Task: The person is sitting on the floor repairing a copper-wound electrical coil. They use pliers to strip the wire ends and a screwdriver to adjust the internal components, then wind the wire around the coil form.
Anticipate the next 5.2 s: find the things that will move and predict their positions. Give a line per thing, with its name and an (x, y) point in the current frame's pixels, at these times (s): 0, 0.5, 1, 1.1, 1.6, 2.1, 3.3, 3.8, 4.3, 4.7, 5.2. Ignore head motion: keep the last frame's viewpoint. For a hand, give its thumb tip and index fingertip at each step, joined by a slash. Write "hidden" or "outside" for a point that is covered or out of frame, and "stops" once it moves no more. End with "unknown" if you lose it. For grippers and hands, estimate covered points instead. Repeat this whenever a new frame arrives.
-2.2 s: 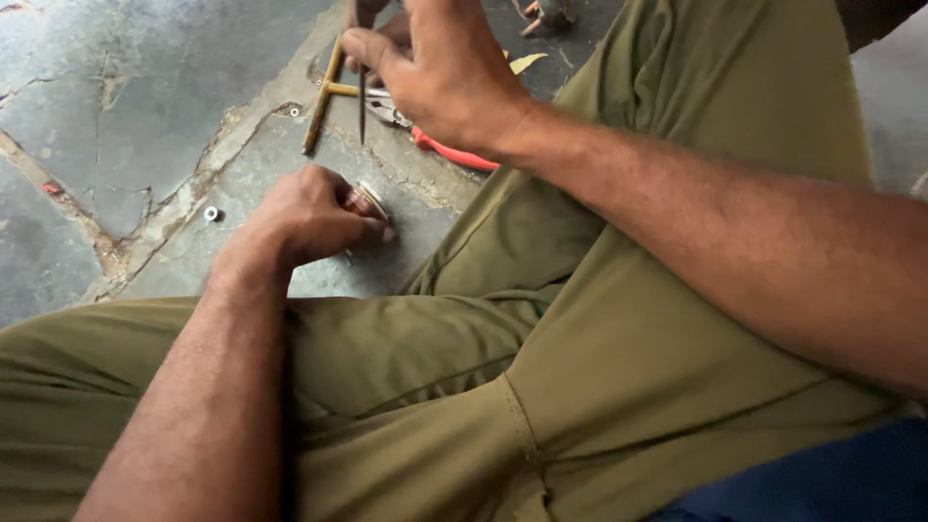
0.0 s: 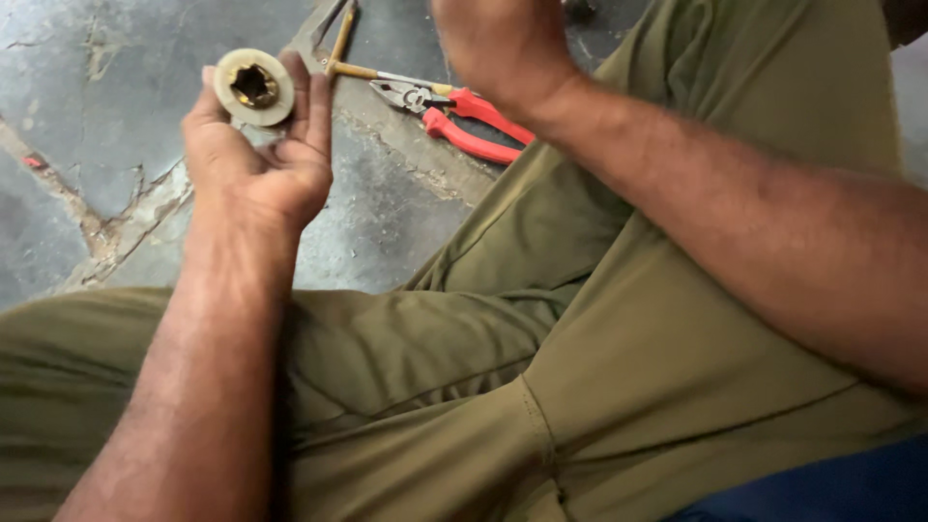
copper-wound coil on a white spool: (255, 96) (302, 102) (290, 58) (298, 41) (355, 117) (321, 87) (324, 80) (321, 79) (288, 78) (261, 93) (270, 96)
round silver metal end plate: (261, 133) (298, 137) (250, 21) (286, 14) (365, 98) (324, 63) (343, 65) (338, 64) (295, 52) (254, 69) (269, 75)
thin steel screwdriver shaft: hidden hidden (368, 87) (385, 97) (437, 63) (402, 46) (417, 150) (416, 151) (381, 113) (339, 66) (324, 99)
left hand: (202, 63)/(258, 52) (252, 66)/(306, 61) (315, 40)/(253, 6) (353, 49)/outside (398, 139)/(365, 78) (380, 99)/(307, 48) (327, 89)/(306, 49) (324, 92)/(298, 47) (333, 80)/(257, 43) (304, 102)/(214, 73) (287, 103)/(249, 90)

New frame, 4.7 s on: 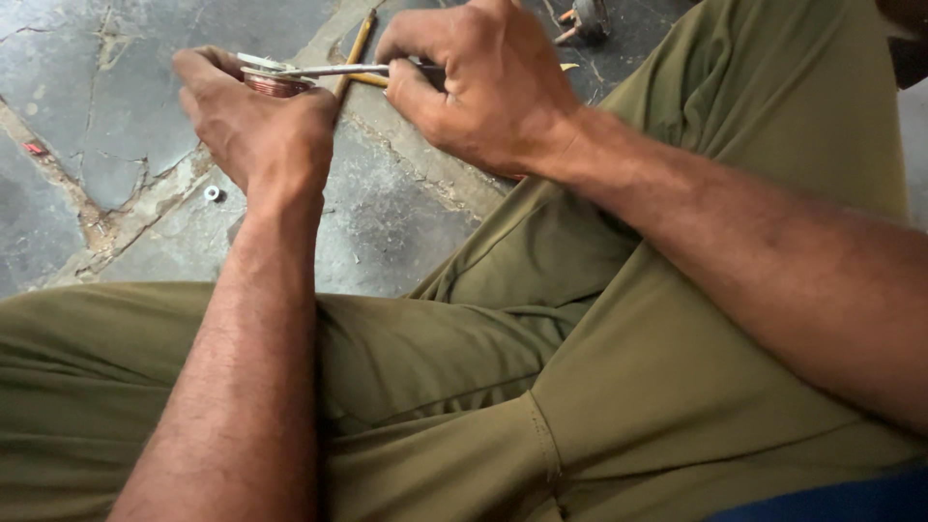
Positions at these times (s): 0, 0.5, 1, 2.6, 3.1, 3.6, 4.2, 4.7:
copper-wound coil on a white spool: (276, 88) (284, 92) (323, 103) (393, 140) (316, 76) (305, 81) (349, 102) (364, 136)
round silver metal end plate: (271, 65) (285, 71) (334, 86) (412, 129) (314, 26) (303, 27) (330, 54) (353, 91)
thin steel screwdriver shaft: (362, 68) (344, 100) (381, 89) (413, 52) (392, 49) (366, 45) (397, 87) (422, 111)
left hand: (318, 100)/(230, 66) (301, 101)/(264, 86) (322, 99)/(307, 106) (399, 164)/(392, 140) outside/(330, 45) outside/(324, 46) (357, 41)/(366, 99) (385, 89)/(382, 148)
right hand: (397, 67)/(390, 62) (369, 119)/(402, 118) (405, 100)/(418, 88) (426, 57)/(430, 47) (419, 13)/(445, 21) (401, 60)/(386, 32) (420, 100)/(419, 94) (456, 116)/(439, 102)

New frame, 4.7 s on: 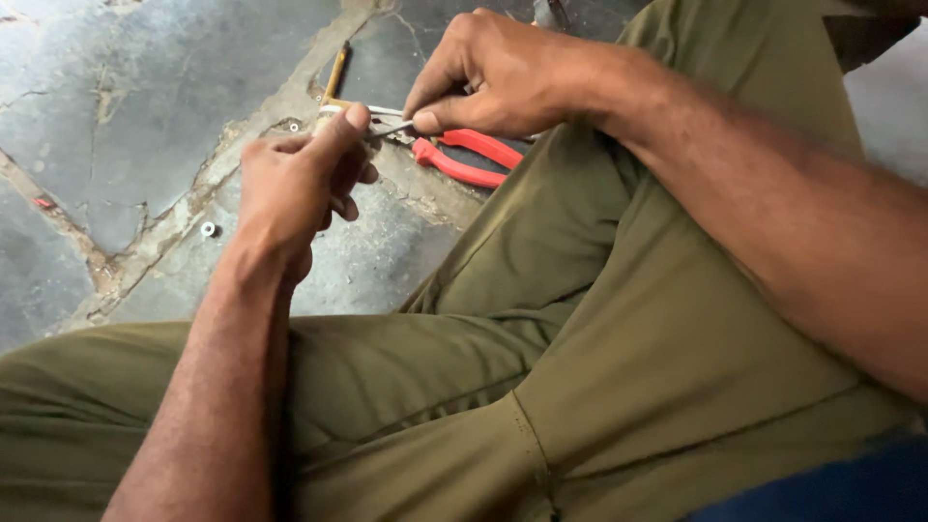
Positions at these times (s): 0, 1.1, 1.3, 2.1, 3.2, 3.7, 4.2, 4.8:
copper-wound coil on a white spool: (345, 157) (301, 136) (305, 133) (323, 124) (314, 113) (363, 124) (332, 120) (285, 98)
round silver metal end plate: (331, 115) (289, 88) (302, 83) (321, 73) (319, 23) (382, 32) (375, 47) (334, 40)
thin steel screwdriver shaft: (399, 128) (371, 93) (373, 100) (367, 79) hidden outside (422, 54) (393, 153)
left hand: (360, 110)/(365, 166) (245, 87)/(330, 99) (255, 88)/(328, 103) (281, 62)/(335, 93) (277, 43)/(336, 60) (362, 70)/(385, 59) (324, 75)/(301, 24) (237, 35)/outside
right hand: (432, 129)/(416, 117) (391, 102)/(392, 86) (392, 106)/(394, 91) (378, 94)/(395, 90) outside/(419, 35) (395, 1)/(409, 28) (409, 49)/(417, 75) (389, 143)/(400, 79)

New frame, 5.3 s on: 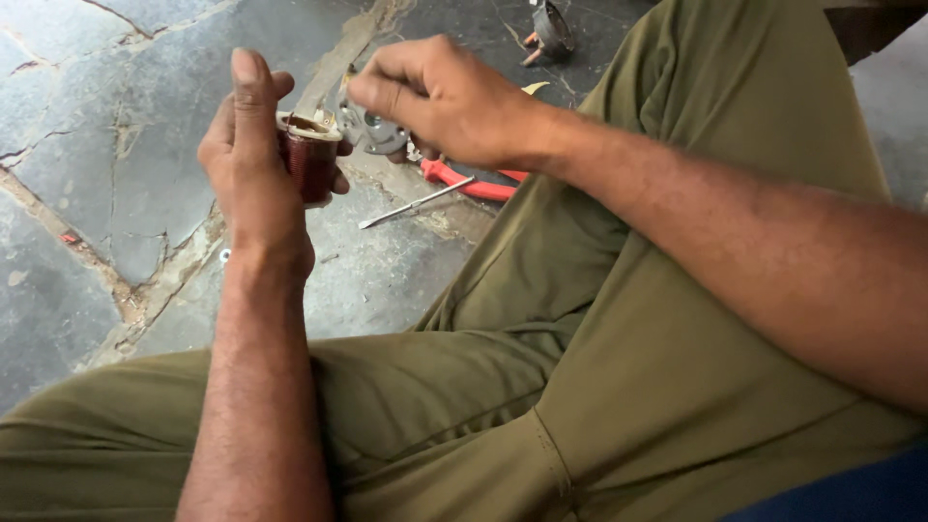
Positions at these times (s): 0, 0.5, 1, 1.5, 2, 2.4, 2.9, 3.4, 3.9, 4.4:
copper-wound coil on a white spool: (309, 158) (289, 146) (295, 151) (301, 152) (296, 142) (322, 155) (291, 151) (282, 154) (308, 124) (321, 146)
round silver metal end plate: (374, 122) (343, 101) (372, 111) (379, 115) (369, 103) (383, 112) (356, 102) (357, 126) (378, 86) (372, 105)
left hand: (242, 60)/(293, 79) (194, 68)/(274, 49) (214, 67)/(297, 62) (228, 64)/(305, 69) (217, 51)/(313, 79) (289, 85)/(330, 101) (149, 82)/(298, 108) (104, 96)/(281, 86) (173, 54)/(334, 86) (288, 74)/(337, 92)
right hand: (361, 104)/(374, 118) (345, 111)/(333, 84) (365, 43)/(357, 97) (362, 56)/(378, 143) (336, 101)/(343, 87) (363, 60)/(360, 114) (326, 147)/(340, 68) (333, 198)/(317, 66) (348, 96)/(352, 75) (360, 51)/(348, 115)

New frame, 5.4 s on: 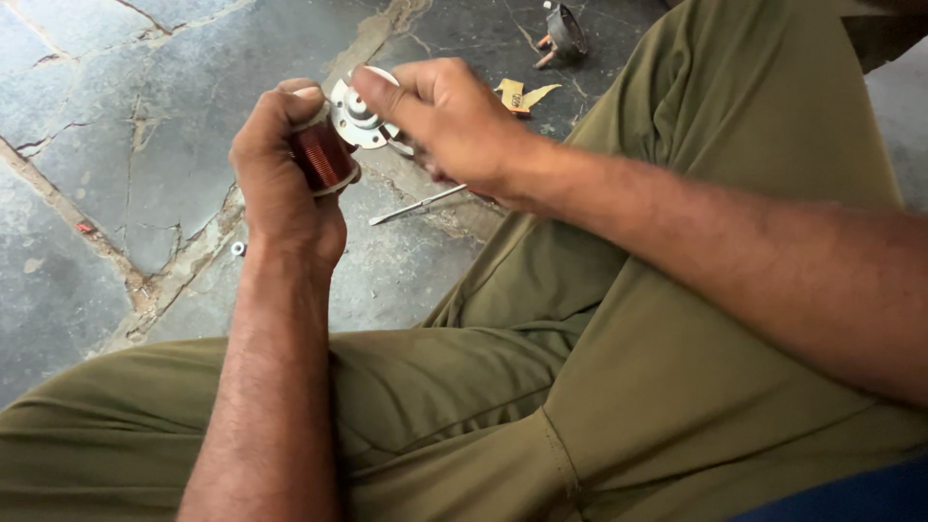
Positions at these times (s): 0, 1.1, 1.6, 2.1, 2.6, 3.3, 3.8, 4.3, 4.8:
copper-wound coil on a white spool: (319, 152) (299, 145) (313, 144) (313, 136) (329, 161) (325, 153) (292, 148) (265, 163) (313, 160)
round silver metal end plate: (364, 107) (330, 120) (358, 102) (360, 110) (377, 132) (360, 114) (317, 107) (275, 119) (328, 119)
left hand: (297, 95)/(311, 86) (249, 87)/(301, 83) (268, 94)/(303, 80) (284, 81)/(311, 81) (314, 110)/(323, 107) (294, 93)/(321, 95) (245, 86)/(282, 90) (216, 108)/(253, 119) (266, 87)/(305, 115)
right hand: (360, 82)/(373, 129) (334, 142)/(337, 84) (356, 67)/(342, 89) (344, 127)/(359, 85) (361, 72)/(375, 153) (366, 53)/(380, 159) (384, 146)/(402, 94) (487, 207)/(477, 136) (342, 144)/(323, 111)

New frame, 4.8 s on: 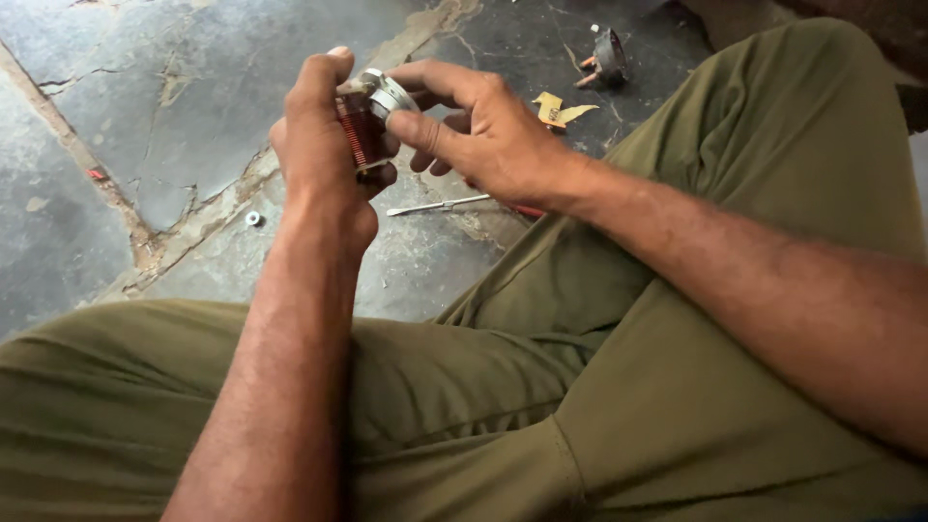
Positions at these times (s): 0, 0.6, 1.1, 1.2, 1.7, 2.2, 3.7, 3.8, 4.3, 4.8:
copper-wound coil on a white spool: (362, 133) (375, 129) (345, 123) (344, 121) (351, 131) (287, 118) (386, 136) (386, 137) (377, 143) (315, 120)
round silver metal end plate: (389, 96) (432, 69) (393, 124) (393, 110) (397, 106) (314, 74) (434, 177) (433, 180) (438, 140) (453, 143)
left hand: (334, 54)/(362, 89) (347, 37)/(384, 71) (297, 43)/(336, 55) (292, 49)/(329, 58) (288, 44)/(343, 62) (216, 39)/(268, 41) (340, 53)/(357, 124) (341, 54)/(359, 126) (296, 23)/(390, 106) (151, 55)/(313, 84)
right hand: (400, 122)/(383, 87) (454, 18)/(425, 80) (406, 84)/(386, 73) (416, 75)/(389, 67) (388, 145)/(391, 87) (413, 86)/(432, 67) (432, 133)/(417, 178) (431, 135)/(419, 182) (448, 86)/(426, 147) (470, 106)/(451, 147)

